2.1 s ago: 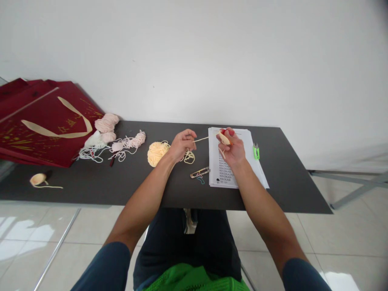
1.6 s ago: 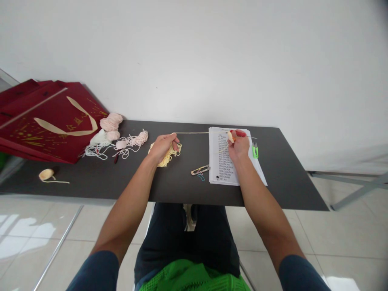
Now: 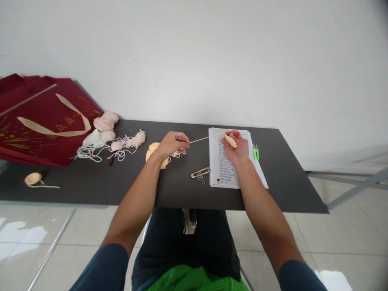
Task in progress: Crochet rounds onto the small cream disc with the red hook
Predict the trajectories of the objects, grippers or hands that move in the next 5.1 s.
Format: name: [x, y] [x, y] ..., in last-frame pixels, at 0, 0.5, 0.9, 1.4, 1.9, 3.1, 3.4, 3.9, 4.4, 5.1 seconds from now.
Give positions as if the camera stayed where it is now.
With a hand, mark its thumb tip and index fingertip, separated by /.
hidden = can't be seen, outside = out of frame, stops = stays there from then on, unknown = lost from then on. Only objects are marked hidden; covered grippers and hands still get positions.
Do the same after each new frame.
small cream crocheted disc: [231, 141] [207, 160] [220, 152] [216, 151] [215, 152] [200, 164] [210, 156] [219, 148] [211, 160] [207, 146]
red crochet hook: [234, 134] [209, 148] [220, 140] [223, 139] [216, 141] [199, 152] [211, 144] [223, 137] [212, 147] [218, 139]
pale yellow yarn ball: [155, 152] [155, 152] [155, 152] [155, 152] [155, 152] [162, 157] [159, 155] [149, 154] [152, 153] [152, 153]
left hand: [188, 147]/[189, 144] [196, 149]/[197, 146] [191, 142]/[190, 140] [187, 136]/[188, 134] [191, 142]/[193, 141] [183, 146]/[188, 148] [189, 150]/[190, 151] [166, 151]/[172, 148] [201, 151]/[206, 137] [204, 147]/[204, 131]
right hand: [229, 132]/[235, 135] [202, 156]/[205, 152] [214, 144]/[219, 142] [214, 144]/[217, 142] [209, 145]/[215, 143] [194, 158]/[196, 155] [205, 149]/[210, 147] [217, 139]/[222, 139] [207, 154]/[209, 150] [209, 139]/[214, 139]

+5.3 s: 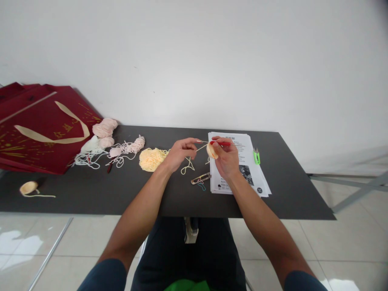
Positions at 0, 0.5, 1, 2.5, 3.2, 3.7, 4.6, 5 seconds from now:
small cream crocheted disc: [212, 151] [208, 153] [207, 152] [200, 153] [197, 148] [194, 150] [198, 144] [197, 151]
red crochet hook: [222, 143] [218, 145] [220, 146] [227, 147] [216, 162] [217, 157] [208, 162] [218, 150]
left hand: [197, 155]/[203, 143] [187, 142]/[184, 127] [202, 150]/[208, 145] [199, 146]/[198, 138] [194, 144]/[191, 137] [192, 144]/[193, 137] [195, 140]/[193, 136] [196, 145]/[195, 137]
right hand: [213, 143]/[219, 142] [210, 147]/[216, 145] [211, 146]/[216, 144] [218, 146]/[222, 146] [206, 157]/[204, 154] [208, 154]/[206, 153] [202, 157]/[199, 152] [210, 150]/[212, 148]

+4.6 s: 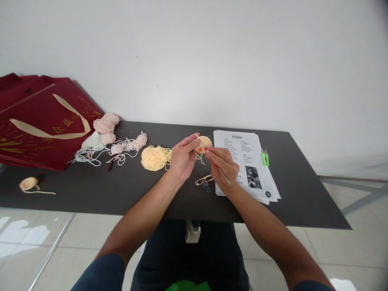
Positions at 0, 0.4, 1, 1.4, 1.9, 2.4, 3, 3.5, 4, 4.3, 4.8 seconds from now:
small cream crocheted disc: [204, 144] [203, 151] [202, 156] [199, 157] [204, 154] [196, 150] [201, 154] [200, 152] [201, 151] [201, 150] [201, 153]
red crochet hook: [215, 163] [227, 151] [234, 153] [234, 156] [224, 147] [223, 147] [222, 150] [221, 156] [222, 162] [224, 156] [229, 148]
left hand: [202, 140]/[199, 135] [202, 144]/[201, 135] [203, 148]/[204, 140] [202, 151]/[204, 145] [205, 150]/[205, 141] [205, 146]/[203, 138] [206, 146]/[204, 142] [205, 144]/[201, 136] [204, 142]/[201, 135] [204, 143]/[200, 135] [206, 146]/[203, 135]
right hand: [208, 158]/[206, 153] [217, 150]/[220, 148] [222, 151]/[228, 150] [221, 154]/[228, 153] [219, 147]/[221, 145] [219, 146]/[221, 144] [217, 147]/[218, 147] [213, 151]/[214, 147] [210, 157]/[209, 152] [212, 153]/[214, 149] [223, 146]/[227, 145]

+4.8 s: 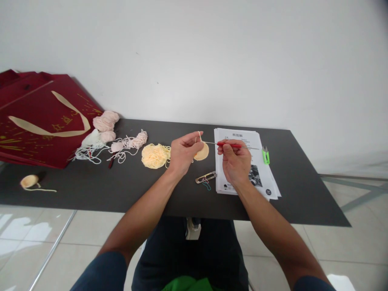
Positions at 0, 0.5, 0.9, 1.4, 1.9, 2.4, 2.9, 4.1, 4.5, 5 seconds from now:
small cream crocheted disc: [202, 151] [196, 155] [192, 158] [198, 152] [199, 153] [199, 153] [199, 153] [199, 155] [201, 154] [203, 153]
red crochet hook: [230, 145] [232, 148] [231, 149] [222, 144] [227, 144] [229, 145] [229, 145] [229, 145] [225, 145] [222, 145]
left hand: [206, 143]/[203, 132] [203, 149]/[206, 139] [199, 154]/[205, 147] [205, 146]/[206, 140] [204, 145]/[204, 139] [204, 145]/[204, 139] [205, 146]/[204, 141] [206, 146]/[205, 141] [207, 148]/[207, 141] [208, 148]/[207, 144]

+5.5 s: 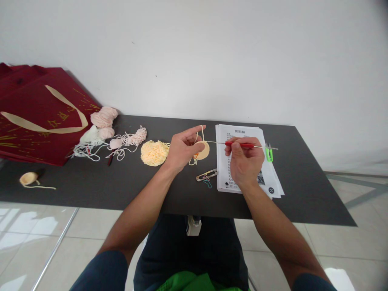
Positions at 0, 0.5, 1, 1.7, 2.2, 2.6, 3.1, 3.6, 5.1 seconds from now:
red crochet hook: [240, 145] [240, 147] [240, 148] [238, 151] [236, 152] stops
left hand: [207, 145]/[206, 127] [206, 146]/[200, 120] [206, 147]/[205, 125] [202, 146]/[204, 130] [203, 147]/[205, 130] stops
right hand: [234, 142]/[237, 143] [232, 145]/[238, 145] [232, 146]/[237, 145] [228, 151]/[235, 149] [224, 152]/[231, 150] stops

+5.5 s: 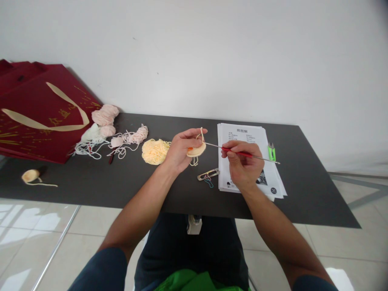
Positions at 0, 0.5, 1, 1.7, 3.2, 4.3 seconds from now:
small cream crocheted disc: [197, 150] [200, 147] [204, 150] [206, 151] [203, 147] [209, 149]
red crochet hook: [238, 152] [237, 145] [227, 143] [228, 145] [230, 159] [236, 144]
left hand: [205, 143]/[207, 132] [208, 141]/[207, 129] [210, 144]/[196, 115] [214, 146]/[199, 119] [205, 140]/[192, 120] [212, 143]/[194, 121]
right hand: [226, 152]/[233, 150] [230, 145]/[234, 142] [224, 141]/[225, 141] [219, 144]/[225, 143] [219, 154]/[219, 153] [226, 144]/[231, 143]

